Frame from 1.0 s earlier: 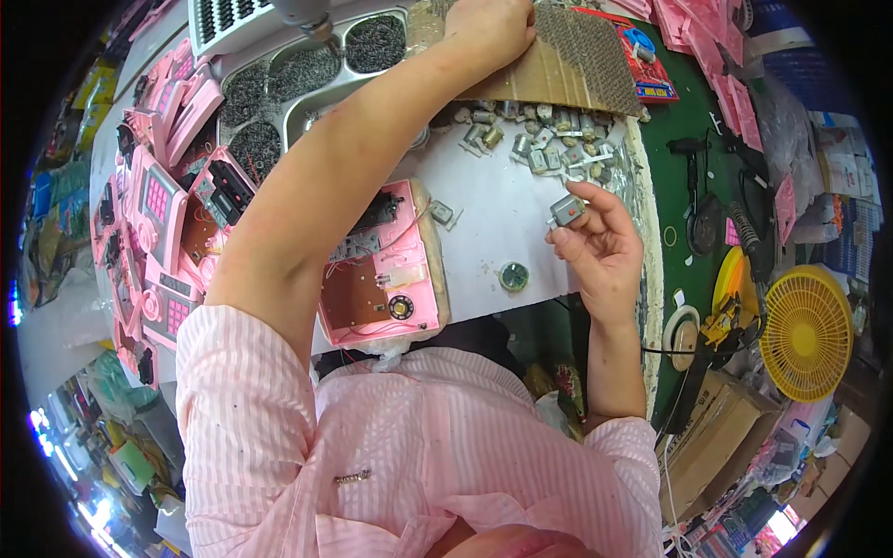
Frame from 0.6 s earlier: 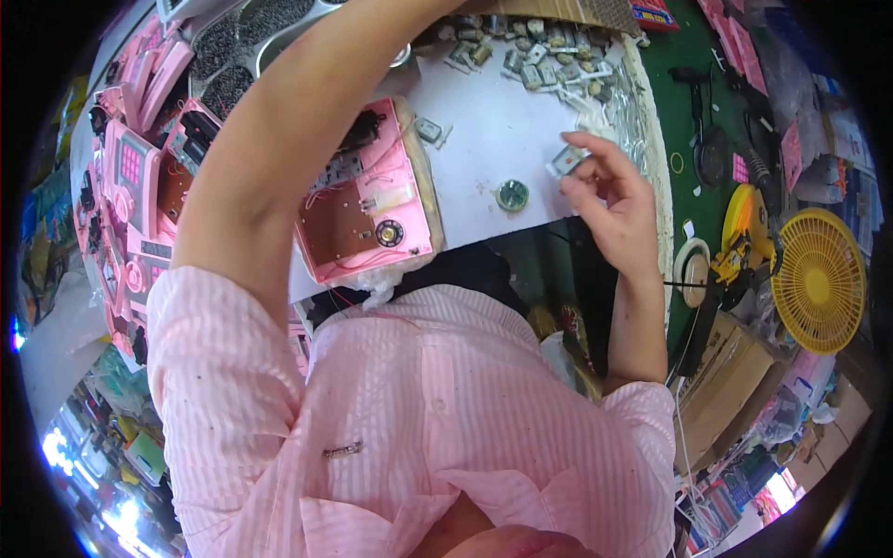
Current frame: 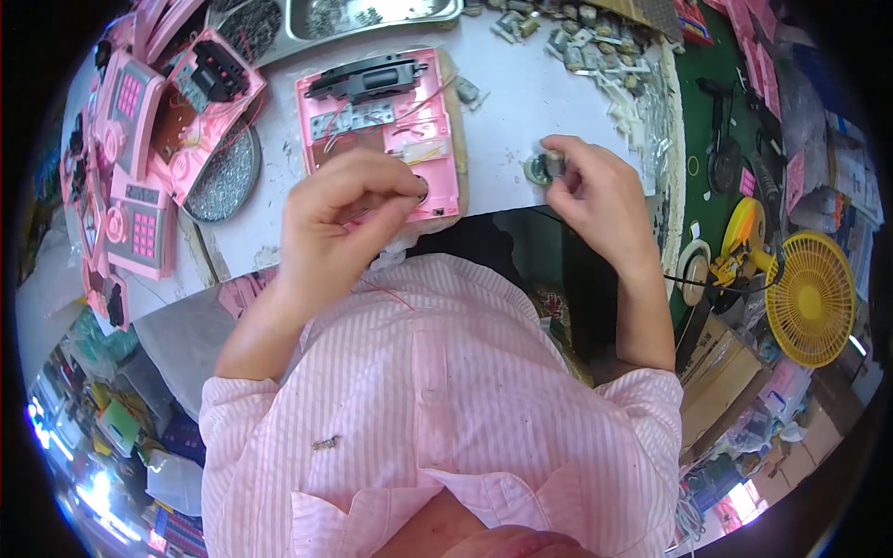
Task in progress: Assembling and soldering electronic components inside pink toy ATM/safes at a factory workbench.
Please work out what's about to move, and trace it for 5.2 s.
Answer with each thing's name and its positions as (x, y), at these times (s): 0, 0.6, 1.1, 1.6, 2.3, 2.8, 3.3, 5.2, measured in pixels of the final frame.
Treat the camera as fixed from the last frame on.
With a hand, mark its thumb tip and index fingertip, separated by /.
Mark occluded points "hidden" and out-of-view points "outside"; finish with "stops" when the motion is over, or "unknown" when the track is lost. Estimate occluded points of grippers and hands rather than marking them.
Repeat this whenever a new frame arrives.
small silver DC motor: (553, 165) (447, 187) (446, 204) (442, 226) (512, 112) (429, 111) (417, 114) (422, 108)
thin red wire: (426, 100) (426, 100) (426, 100) (426, 100) (399, 128) (360, 106) (376, 109) hidden
left hand: (403, 201)/(411, 185) (429, 217)/(414, 172) (412, 215)/(404, 197) (417, 228)/(407, 216) (387, 133)/(381, 121) (361, 127)/(354, 121) (372, 126)/(370, 108) (396, 130)/(399, 120)
right hand: (564, 180)/(550, 142) (456, 217)/(438, 157) (452, 226)/(448, 171) (458, 235)/(436, 211) (505, 134)/(511, 96) (441, 120)/(439, 96) (396, 128)/(395, 109) (755, 217)/(757, 219)

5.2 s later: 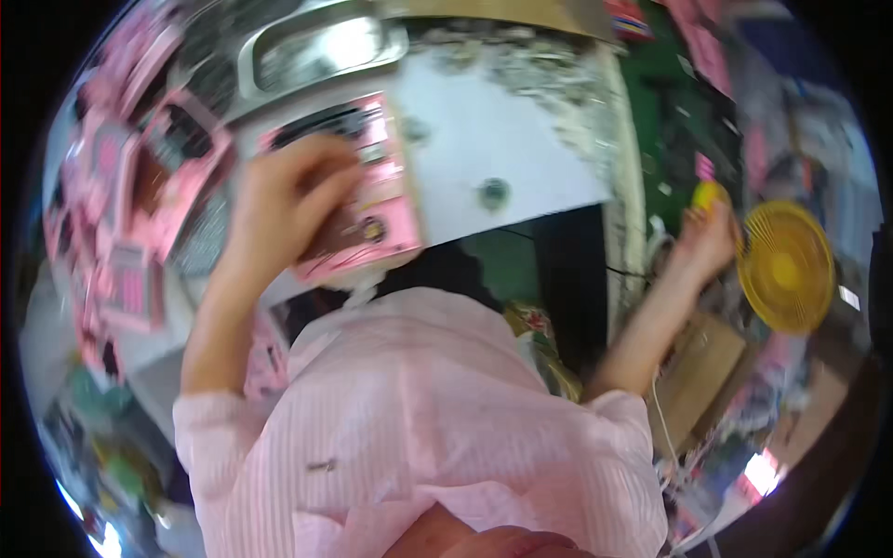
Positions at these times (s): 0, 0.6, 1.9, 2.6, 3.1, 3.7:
black-handled soldering iron: hidden (610, 212) (470, 224) (484, 202) (467, 195) (457, 193)
left hand: (351, 175)/(353, 164) (370, 167)/(362, 154) (376, 166)/(367, 155) (375, 165)/(365, 154) (379, 158)/(372, 146) (378, 158)/(373, 148)
right hand: (713, 197)/(715, 198) (605, 214)/(616, 197) (460, 221)/(470, 201) (476, 205)/(494, 179) (462, 198)/(474, 170) (448, 199)/(460, 171)

